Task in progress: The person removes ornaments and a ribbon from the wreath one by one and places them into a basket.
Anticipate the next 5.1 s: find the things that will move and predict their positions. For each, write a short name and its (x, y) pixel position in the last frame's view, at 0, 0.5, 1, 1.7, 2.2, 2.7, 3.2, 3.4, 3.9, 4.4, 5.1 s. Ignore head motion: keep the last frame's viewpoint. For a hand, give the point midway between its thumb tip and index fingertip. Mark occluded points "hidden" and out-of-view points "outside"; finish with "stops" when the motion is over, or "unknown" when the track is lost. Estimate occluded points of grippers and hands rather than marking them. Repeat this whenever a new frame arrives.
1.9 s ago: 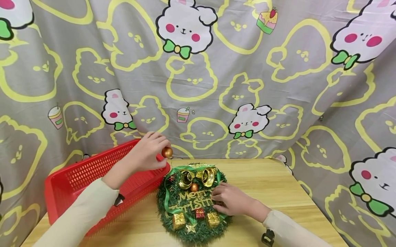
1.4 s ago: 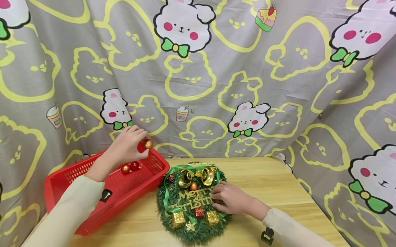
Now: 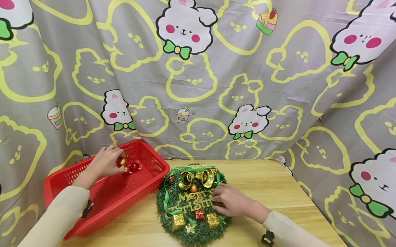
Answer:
gold and red bauble cluster: (122, 161) (120, 166) (119, 169) (118, 171) stops
left hand: (121, 164) (119, 167) (119, 169) (119, 171) (118, 172) (118, 172) (121, 167) (123, 165) (131, 154) (149, 153) (182, 170)

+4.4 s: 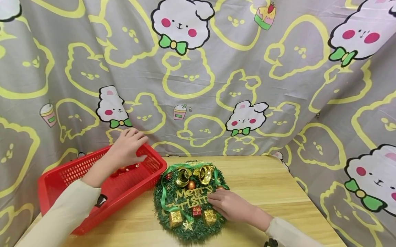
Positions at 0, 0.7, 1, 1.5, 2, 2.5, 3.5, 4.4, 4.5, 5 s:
left hand: (145, 151) (180, 168) (191, 176) (194, 184) (194, 186) stops

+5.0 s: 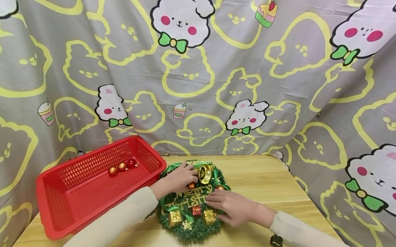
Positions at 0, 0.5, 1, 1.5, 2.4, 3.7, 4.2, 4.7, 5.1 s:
copper and red bauble cluster: (191, 185) (191, 185) (192, 185) (193, 184) (194, 181) (179, 170) (165, 159) (149, 154) (139, 153)
left hand: (192, 188) (192, 188) (193, 187) (193, 186) (194, 183) (180, 171) (165, 162) (148, 156) (139, 155)

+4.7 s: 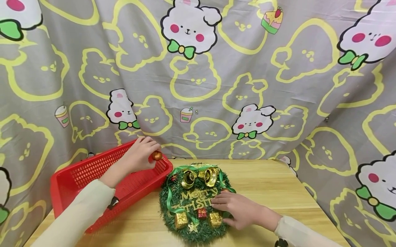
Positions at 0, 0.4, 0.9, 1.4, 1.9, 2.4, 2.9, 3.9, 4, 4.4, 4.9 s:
copper and red bauble cluster: (157, 156) (147, 154) (139, 156) (138, 160) (140, 163) (140, 165) (141, 167) stops
left hand: (156, 157) (147, 157) (139, 159) (138, 163) (139, 166) (139, 167) (140, 168) (139, 171) stops

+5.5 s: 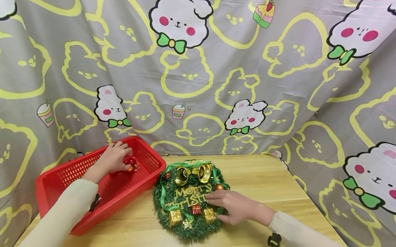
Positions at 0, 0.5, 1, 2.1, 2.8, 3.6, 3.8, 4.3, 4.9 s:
left hand: (130, 163) (131, 154) (150, 151) (210, 184) (218, 186) (222, 191) (223, 190) (222, 189) (219, 184)

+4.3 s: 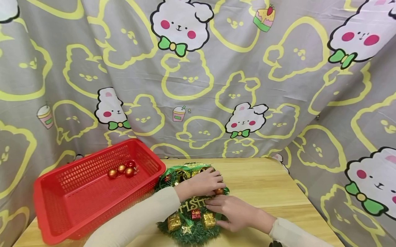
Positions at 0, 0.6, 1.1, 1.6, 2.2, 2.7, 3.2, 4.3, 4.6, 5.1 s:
copper and red bauble cluster: (218, 191) (217, 186) (212, 179) (204, 172) (187, 161) (168, 152) (148, 148) (121, 159) (120, 163) (118, 167)
left hand: (222, 193) (219, 187) (213, 181) (205, 173) (187, 162) (166, 153) (146, 148) (121, 161) (119, 165) (118, 168)

